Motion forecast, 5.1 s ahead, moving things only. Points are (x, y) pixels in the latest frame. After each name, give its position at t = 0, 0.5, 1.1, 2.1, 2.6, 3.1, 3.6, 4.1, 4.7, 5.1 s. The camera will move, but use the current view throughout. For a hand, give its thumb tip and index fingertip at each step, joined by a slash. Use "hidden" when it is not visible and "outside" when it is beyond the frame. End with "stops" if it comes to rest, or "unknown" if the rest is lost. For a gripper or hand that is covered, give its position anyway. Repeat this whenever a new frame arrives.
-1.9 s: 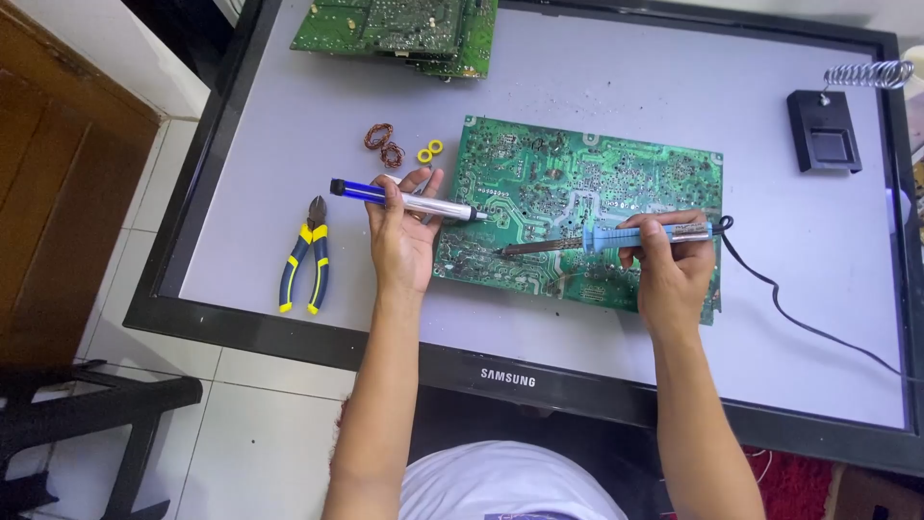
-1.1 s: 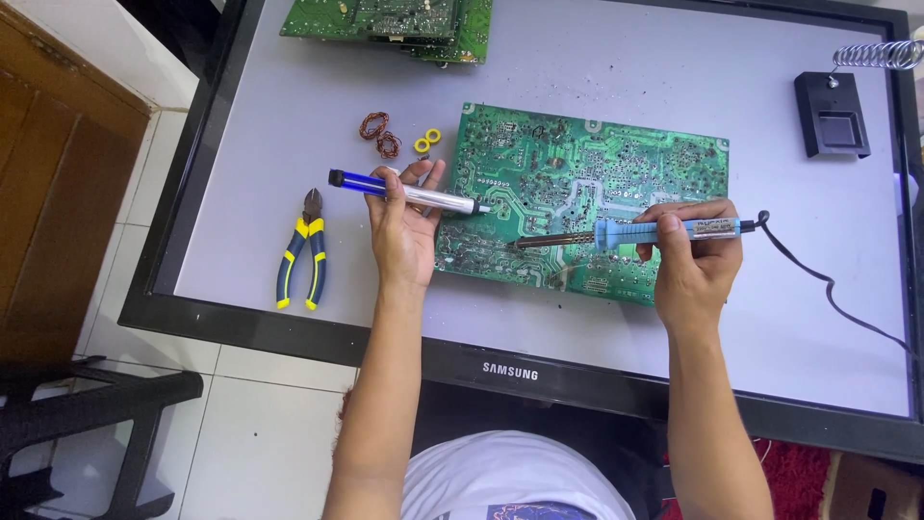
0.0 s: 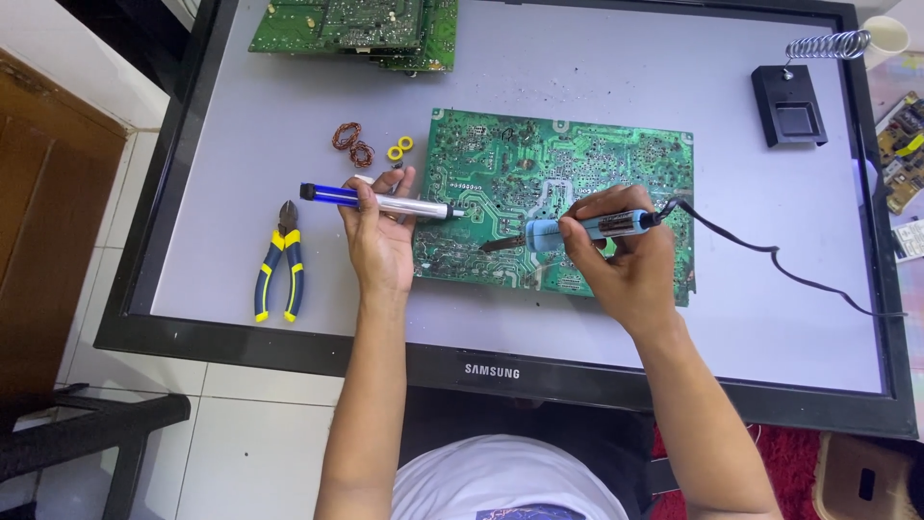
light blue soldering iron: (566, 231) (562, 223) (558, 222) (563, 225) (566, 232) (568, 228) (583, 220) (621, 236) (643, 230) (626, 228)
blue and silver desoldering pump: (381, 202) (380, 204) (381, 204) (391, 214) (345, 223) (376, 206) (348, 215) (441, 206) (435, 197) (348, 216)
left hand: (357, 188)/(359, 185) (357, 188)/(360, 185) (357, 190)/(361, 186) (394, 206)/(394, 190) (304, 215)/(364, 234) (373, 199)/(400, 209) (331, 218)/(368, 202) (462, 206)/(455, 186) (452, 189)/(452, 178) (298, 221)/(357, 209)
right hand: (563, 222)/(586, 214) (563, 201)/(585, 201) (559, 200)/(579, 202) (561, 211)/(578, 201) (565, 223)/(577, 214) (568, 217)/(580, 206) (588, 206)/(603, 201) (642, 213)/(654, 217) (676, 205)/(690, 207) (656, 207)/(670, 212)

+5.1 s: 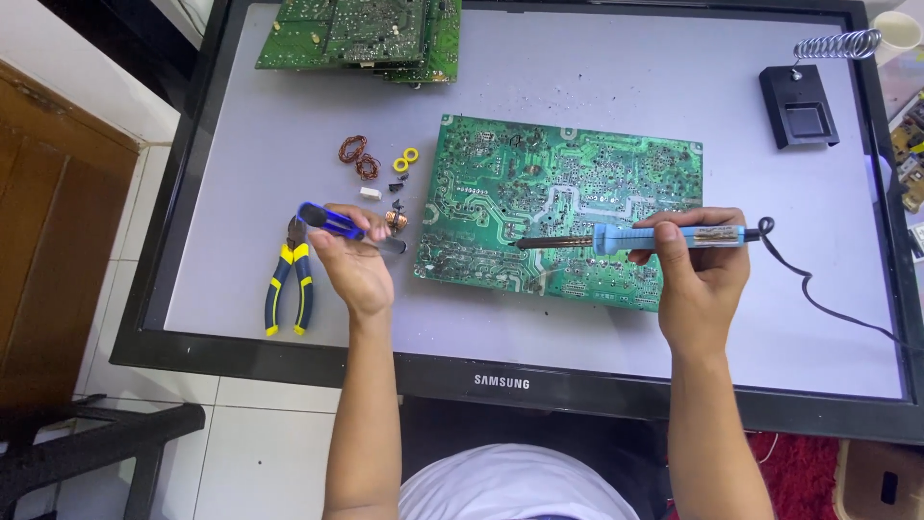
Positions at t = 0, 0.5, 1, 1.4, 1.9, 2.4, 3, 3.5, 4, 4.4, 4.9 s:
light blue soldering iron: (632, 238) (594, 238) (571, 241) (546, 235) (538, 242) (591, 221) (647, 235) (701, 231) (703, 229) (712, 218) (653, 227)
blue and silver desoldering pump: (354, 231) (383, 216) (375, 217) (371, 219) (366, 220) (347, 222) (429, 214) (445, 198) (404, 195) (410, 226) (406, 213)
left hand: (304, 238)/(362, 224) (376, 203)/(407, 221) (364, 203)/(393, 211) (360, 207)/(389, 214) (353, 210)/(383, 212) (345, 212)/(338, 189) (442, 208)/(438, 197) (460, 189)/(460, 178) (374, 168)/(390, 170) (381, 199)/(394, 200) (375, 191)/(387, 191)
right hand: (663, 217)/(677, 221) (616, 224)/(632, 222) (572, 248)/(583, 237) (538, 236)/(552, 221) (533, 247)/(538, 234) (606, 198)/(622, 201) (676, 219)/(689, 225) (743, 216)/(761, 221) (749, 220)/(756, 226) (762, 206)/(764, 211) (690, 210)/(702, 210)

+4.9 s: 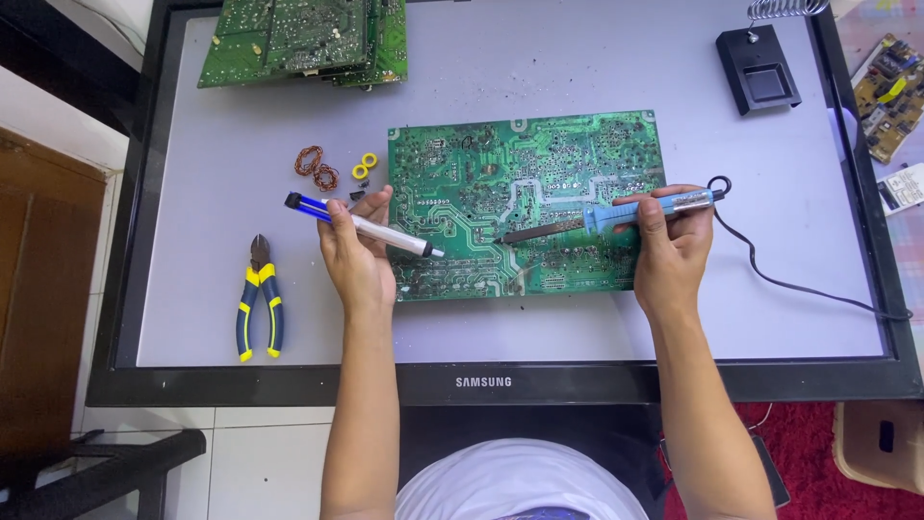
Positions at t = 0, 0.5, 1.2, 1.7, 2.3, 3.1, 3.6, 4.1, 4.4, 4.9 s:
light blue soldering iron: (615, 215) (620, 213) (625, 210) (614, 211) (615, 212) (613, 219) (615, 219) (620, 218) (618, 219) (605, 236)
right hand: (648, 195)/(662, 193) (659, 193)/(667, 191) (666, 190)/(670, 187) (652, 191)/(660, 189) (652, 192)/(659, 189) (653, 203)/(665, 199) (653, 202)/(665, 199) (660, 200)/(670, 197) (659, 202)/(672, 195) (635, 233)/(656, 224)

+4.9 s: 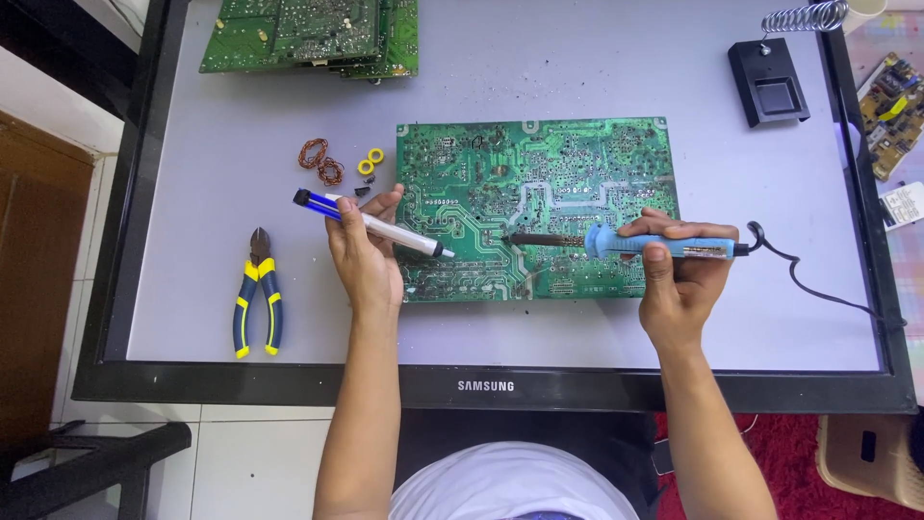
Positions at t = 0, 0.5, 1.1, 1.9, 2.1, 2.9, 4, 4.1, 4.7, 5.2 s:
light blue soldering iron: (621, 244) (611, 249) (608, 260) (615, 248) (628, 230) (630, 224) (623, 222) (630, 223) (621, 218) (631, 213)
right hand: (653, 242)/(673, 234) (638, 255)/(662, 247) (630, 265)/(660, 262) (642, 249)/(666, 241) (663, 221)/(681, 216) (667, 203)/(677, 202) (663, 201)/(671, 201) (671, 201)/(677, 201) (658, 195)/(666, 195) (672, 190)/(679, 190)

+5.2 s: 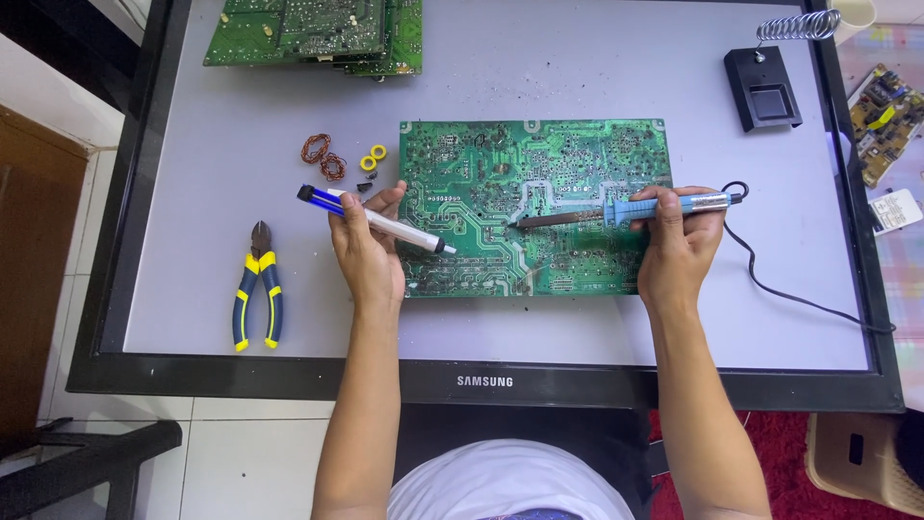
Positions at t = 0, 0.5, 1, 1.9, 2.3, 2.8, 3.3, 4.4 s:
light blue soldering iron: (630, 211) (627, 214) (632, 219) (619, 194) (627, 194) (624, 200) (606, 211) (610, 213)
blue and silver desoldering pump: (377, 221) (376, 222) (377, 221) (375, 221) (375, 221) (369, 219) (384, 189) (420, 190)
left hand: (342, 201)/(355, 200) (342, 201)/(355, 200) (344, 200)/(357, 199) (342, 201)/(354, 200) (343, 200)/(355, 200) (332, 203)/(347, 201) (371, 174)/(377, 166) (419, 174)/(419, 165)
right hand: (670, 188)/(677, 190) (669, 192)/(677, 192) (671, 208)/(687, 203) (653, 168)/(665, 166) (663, 169)/(675, 166) (657, 181)/(672, 178) (605, 202)/(633, 194) (615, 204)/(647, 194)

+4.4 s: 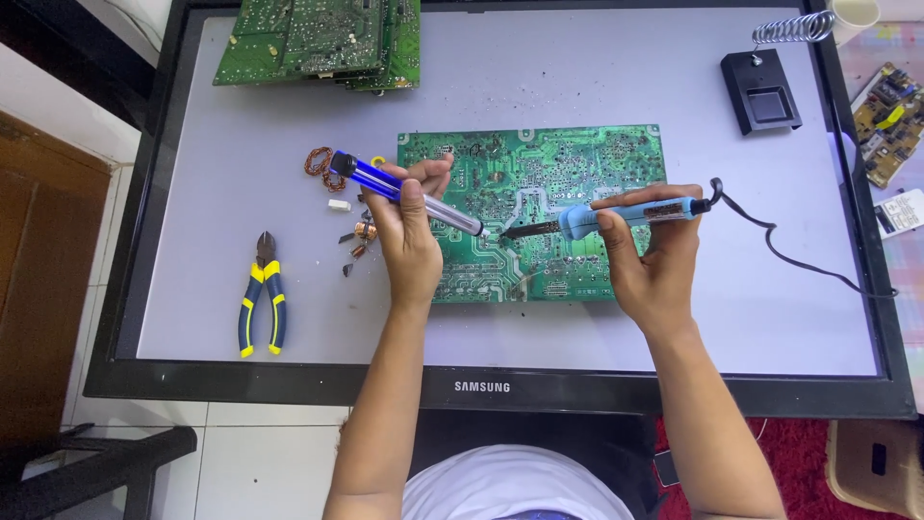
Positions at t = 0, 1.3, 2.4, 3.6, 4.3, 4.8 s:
light blue soldering iron: (598, 218) (652, 220) (616, 193) (583, 177) (599, 208) (642, 218)
blue and silver desoldering pump: (411, 198) (409, 176) (363, 208) (361, 214) (419, 188) (471, 191)
left hand: (410, 183)/(410, 174) (417, 174)/(421, 160) (353, 196)/(384, 207) (355, 205)/(379, 208) (436, 179)/(429, 164) (491, 184)/(483, 172)
right hand: (603, 209)/(633, 199) (690, 206)/(708, 208) (651, 165)/(663, 166) (601, 172)/(607, 159) (616, 209)/(629, 195) (662, 208)/(681, 198)

